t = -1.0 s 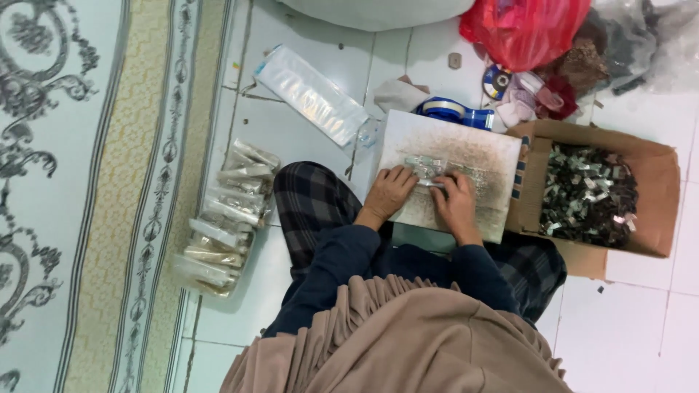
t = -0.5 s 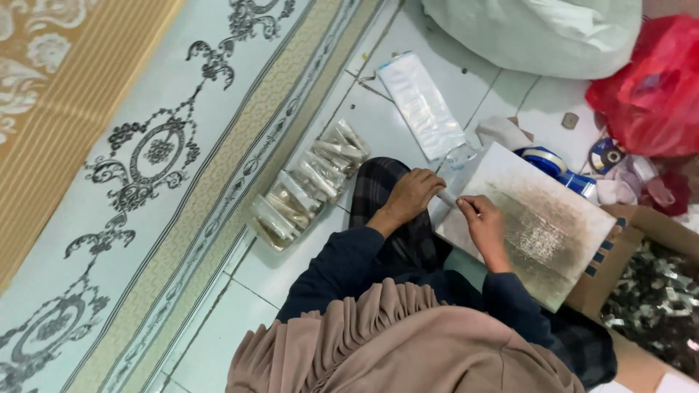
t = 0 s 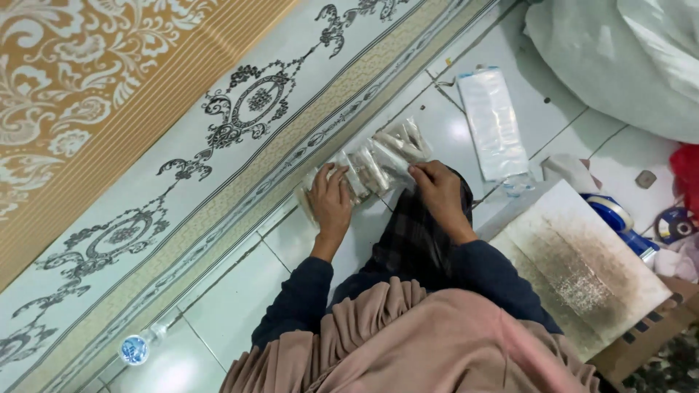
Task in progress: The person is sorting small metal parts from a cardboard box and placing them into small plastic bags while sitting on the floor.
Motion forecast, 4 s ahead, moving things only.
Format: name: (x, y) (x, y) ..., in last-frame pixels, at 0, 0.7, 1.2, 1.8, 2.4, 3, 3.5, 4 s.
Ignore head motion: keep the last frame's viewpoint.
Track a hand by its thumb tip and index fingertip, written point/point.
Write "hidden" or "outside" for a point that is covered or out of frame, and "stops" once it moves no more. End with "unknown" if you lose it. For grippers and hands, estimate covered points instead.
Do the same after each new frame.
small clear plastic bag of metal parts: (391, 159) (370, 178) (375, 174) stops
small grey-pink cloth rag: (568, 171) (568, 171) (568, 171) (567, 175) (549, 235) (551, 216) (542, 208) (547, 208)
left hand: (343, 181)/(349, 166) (363, 194)/(363, 182) (529, 245)/(545, 244) (479, 232)/(489, 227) (508, 197)/(519, 203) (542, 230)/(535, 209) (532, 236)/(534, 214) (532, 228)/(542, 206)
right hand: (411, 170)/(411, 170) (392, 200)/(386, 192) (543, 228)/(543, 220) (549, 167)/(551, 180) (584, 258)/(559, 243) (523, 243)/(494, 238) (515, 244)/(493, 232) (523, 232)/(514, 217)

